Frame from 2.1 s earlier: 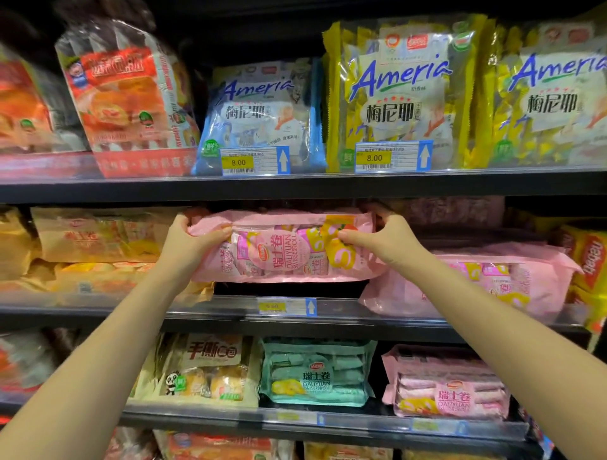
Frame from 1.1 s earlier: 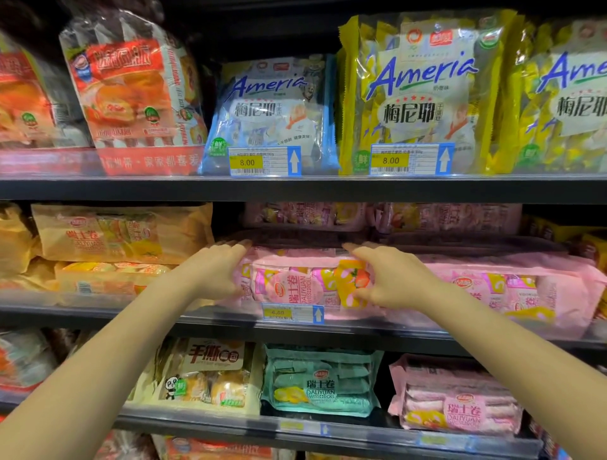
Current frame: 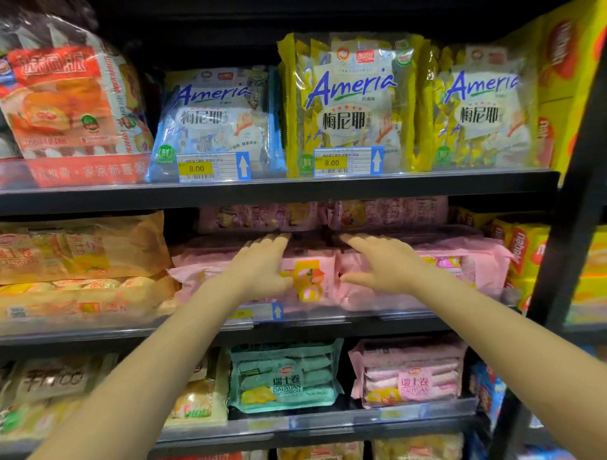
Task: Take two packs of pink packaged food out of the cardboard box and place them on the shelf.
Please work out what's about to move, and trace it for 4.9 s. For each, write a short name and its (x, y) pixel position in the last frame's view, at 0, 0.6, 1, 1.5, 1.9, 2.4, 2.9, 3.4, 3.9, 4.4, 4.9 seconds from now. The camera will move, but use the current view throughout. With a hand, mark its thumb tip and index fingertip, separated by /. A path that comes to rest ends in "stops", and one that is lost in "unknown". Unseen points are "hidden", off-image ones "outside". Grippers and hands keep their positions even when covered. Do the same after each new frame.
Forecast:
pink Swiss roll pack: (427, 273) (411, 278) (408, 277) (403, 275) (411, 274) (411, 274) hidden hidden hidden hidden hidden
red pie bag with gathered top: (66, 104) (66, 104) (66, 104) (66, 104) (66, 104) (66, 104) (66, 104) (38, 105) (56, 107) (45, 108) (46, 107)
left hand: (295, 276)/(289, 230) (381, 276)/(381, 240) (369, 281)/(373, 237) (369, 277)/(375, 237) (332, 267)/(326, 241) (145, 261)/(138, 234) outside (11, 133)/(8, 115) (34, 140)/(20, 120) outside outside
right hand: (337, 274)/(337, 228) (449, 272)/(433, 240) (448, 283)/(442, 236) (448, 280)/(440, 237) (365, 259)/(356, 226) (182, 257)/(172, 226) outside/(1, 123) (86, 111)/(83, 54) (92, 124)/(91, 58) (61, 126)/(65, 62) outside

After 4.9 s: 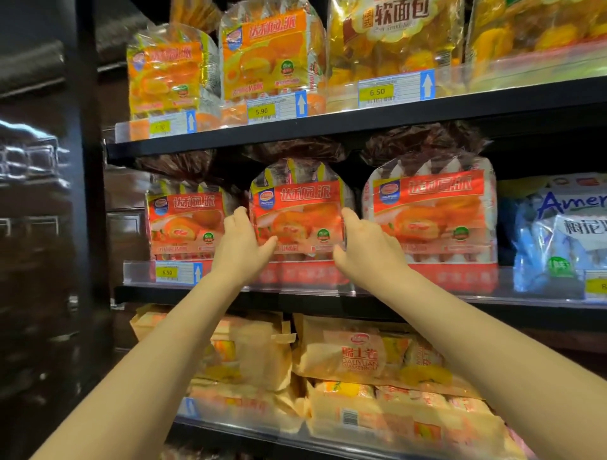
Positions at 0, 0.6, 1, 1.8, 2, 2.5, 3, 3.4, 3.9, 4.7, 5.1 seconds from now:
left hand: (275, 235)/(248, 209) (285, 240)/(259, 219) (300, 245)/(256, 203) (315, 240)/(269, 190) (315, 240)/(269, 192) (314, 240)/(267, 194) (295, 239)/(271, 216) (252, 274)/(243, 259) (193, 456)/(203, 428) outside outside
right hand: (339, 238)/(342, 207) (333, 227)/(340, 190) (366, 230)/(364, 198) (405, 241)/(433, 180) (409, 244)/(431, 184) (421, 246)/(436, 191) (404, 237)/(414, 196) (305, 272)/(314, 243) outside/(245, 429) outside outside

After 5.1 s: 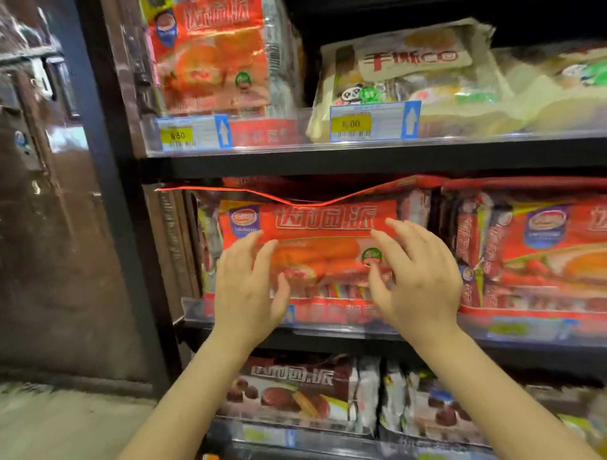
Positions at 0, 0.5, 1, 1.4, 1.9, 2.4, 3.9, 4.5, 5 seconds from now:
wide red pie pack: (545, 251) (545, 251) (545, 251) (545, 251) (545, 251) (545, 251) (551, 251) (522, 253) (533, 249)
left hand: (279, 271)/(271, 242) (245, 265)/(207, 223) (253, 272)/(219, 223) (250, 272)/(224, 232) (331, 262)/(321, 212) (499, 278)/(486, 219) (499, 284)/(462, 221) (486, 281)/(443, 226) (553, 263)/(523, 227)
right hand: (378, 258)/(376, 231) (382, 269)/(413, 218) (395, 281)/(418, 216) (393, 279)/(416, 220) (428, 268)/(432, 228) (598, 291)/outside outside outside outside

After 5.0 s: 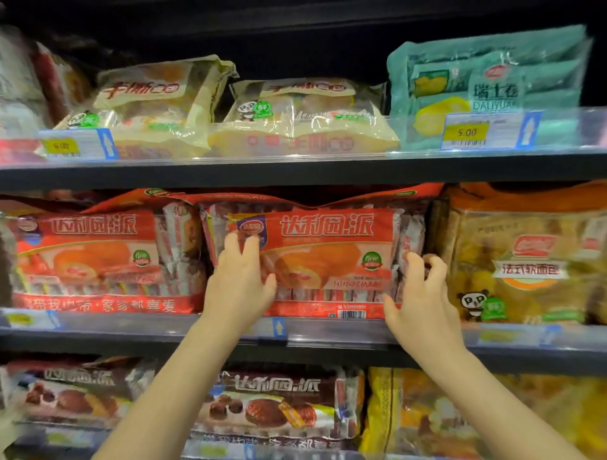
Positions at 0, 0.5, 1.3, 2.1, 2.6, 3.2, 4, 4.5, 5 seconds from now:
left hand: (272, 269)/(255, 237) (428, 299)/(420, 260) (481, 298)/(466, 264) (469, 287)/(447, 242) (588, 275)/(574, 241) outside outside outside outside/(591, 278)
right hand: (385, 296)/(406, 256) (493, 302)/(518, 253) (570, 299)/(602, 255) (562, 290)/(584, 254) outside outside outside outside outside

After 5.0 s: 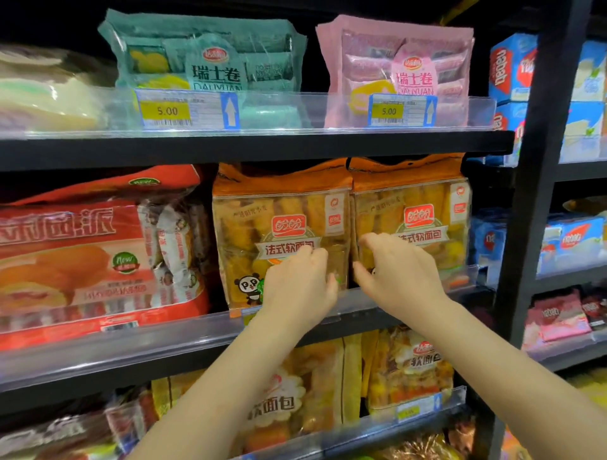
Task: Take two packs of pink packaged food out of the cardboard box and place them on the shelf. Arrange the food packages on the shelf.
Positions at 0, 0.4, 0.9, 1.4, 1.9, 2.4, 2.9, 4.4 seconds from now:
left hand: (338, 259)/(329, 248) (341, 242)/(335, 240) (342, 172)/(336, 182) outside unknown
right hand: (350, 251)/(354, 234) (339, 232)/(341, 224) (350, 140)/(357, 149) outside unknown

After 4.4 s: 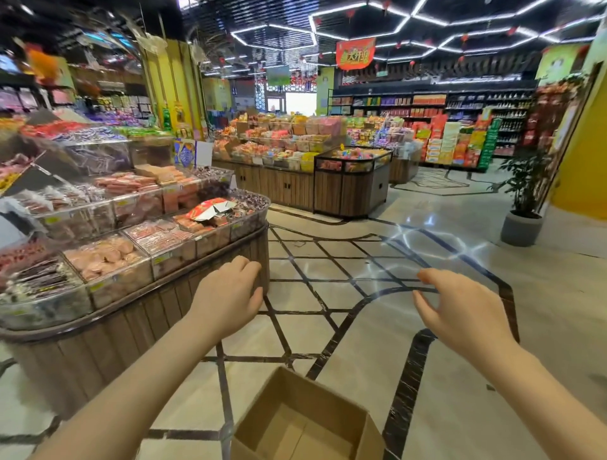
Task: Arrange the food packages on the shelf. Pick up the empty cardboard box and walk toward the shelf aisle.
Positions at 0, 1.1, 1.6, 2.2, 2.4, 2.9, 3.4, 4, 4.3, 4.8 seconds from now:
open cardboard box: (305, 427) (305, 427) (305, 427) (302, 424) (303, 425) (313, 401) (346, 332) (381, 292) (404, 346) outside
left hand: (264, 282)/(262, 261) (258, 276)/(263, 264) (282, 332)/(287, 324) (270, 389)/(276, 371) (269, 393)/(274, 376) (275, 366)/(284, 351) (310, 290)/(320, 278) (359, 228)/(379, 214) (400, 242)/(430, 230) (566, 459)/outside
right hand: (413, 289)/(413, 270) (339, 302)/(344, 288) (342, 348)/(348, 345) (350, 434)/(364, 425) (352, 442)/(362, 423) (371, 420)/(378, 397) (429, 351)/(439, 325) (518, 344)/(558, 307) outside unknown

